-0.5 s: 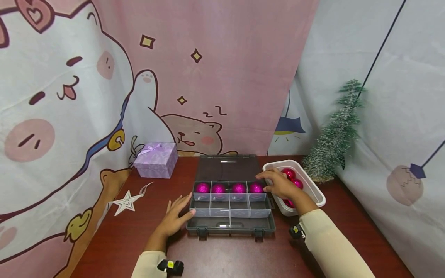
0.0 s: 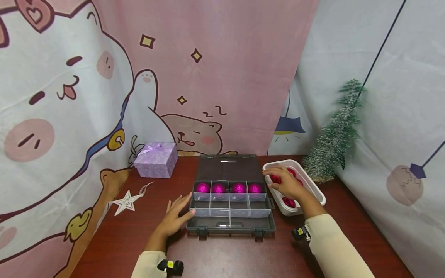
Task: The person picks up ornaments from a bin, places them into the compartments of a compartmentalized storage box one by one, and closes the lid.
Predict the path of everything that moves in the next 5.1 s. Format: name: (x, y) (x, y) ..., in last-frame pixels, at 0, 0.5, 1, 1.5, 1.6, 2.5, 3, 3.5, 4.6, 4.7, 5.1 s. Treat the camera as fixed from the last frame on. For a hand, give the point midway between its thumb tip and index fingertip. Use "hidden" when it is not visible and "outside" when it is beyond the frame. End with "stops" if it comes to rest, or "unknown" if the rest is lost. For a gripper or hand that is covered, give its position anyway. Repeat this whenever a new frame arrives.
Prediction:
shiny pink ball ornament: (289, 202) (289, 202) (289, 202) (289, 202) (289, 202) (288, 199) (289, 188) (286, 181) (259, 181) (253, 181) (235, 182)
right hand: (271, 180) (285, 180) (292, 189) (293, 197) (293, 198) (294, 199) (297, 186) (294, 180) (258, 179) (253, 180) (234, 182)

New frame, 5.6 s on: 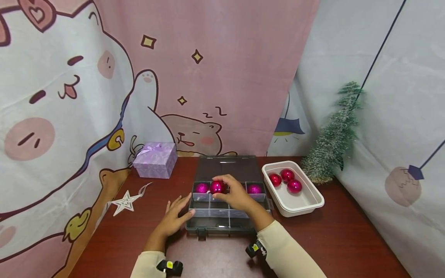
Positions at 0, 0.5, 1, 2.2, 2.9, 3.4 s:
shiny pink ball ornament: (218, 188) (206, 191) (201, 196) (199, 204) stops
right hand: (217, 188) (208, 192) (203, 197) (219, 192) (256, 176) (275, 172)

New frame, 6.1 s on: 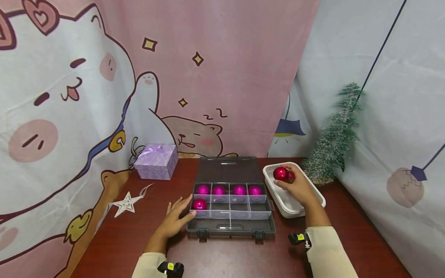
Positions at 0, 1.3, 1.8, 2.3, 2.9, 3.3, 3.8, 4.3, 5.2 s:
shiny red ball ornament: (280, 174) (233, 190) (224, 196) (221, 200) (221, 203) stops
right hand: (283, 173) (237, 193) (229, 197) (225, 201) (226, 202) (229, 199) (250, 186) (275, 181) (294, 183)

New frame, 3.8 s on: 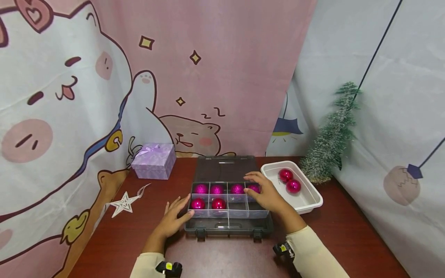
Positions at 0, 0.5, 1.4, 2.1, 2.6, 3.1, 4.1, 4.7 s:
shiny pink ball ornament: (293, 187) (293, 185) (292, 183) (292, 184) (289, 187) (288, 183) (264, 186) (246, 196)
right hand: (249, 185) (273, 180) (292, 181) (291, 185) (291, 190) (291, 183) (266, 186) (249, 195)

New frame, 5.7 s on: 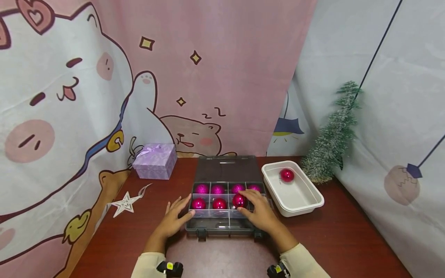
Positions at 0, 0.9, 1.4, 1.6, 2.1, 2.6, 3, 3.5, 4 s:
right hand: (243, 201) (245, 201) (257, 194) (266, 186) (284, 175) (286, 172) (286, 174) (286, 179) (288, 181)

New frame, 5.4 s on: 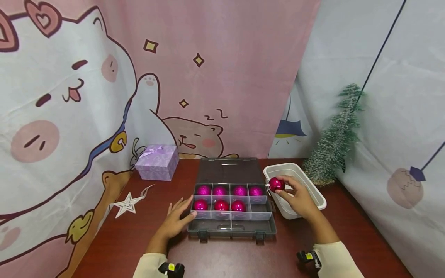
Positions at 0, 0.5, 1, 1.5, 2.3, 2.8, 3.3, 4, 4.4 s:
shiny crimson ball ornament: (277, 185) (268, 193) (262, 198) (261, 201) (258, 206) stops
left hand: (199, 205) (199, 205) (200, 205) (199, 205) (199, 203) (202, 194) (202, 190) (203, 187) (204, 185)
right hand: (282, 185) (271, 194) (267, 199) (266, 200) (267, 200) (260, 197) (264, 192) (265, 185) (266, 184)

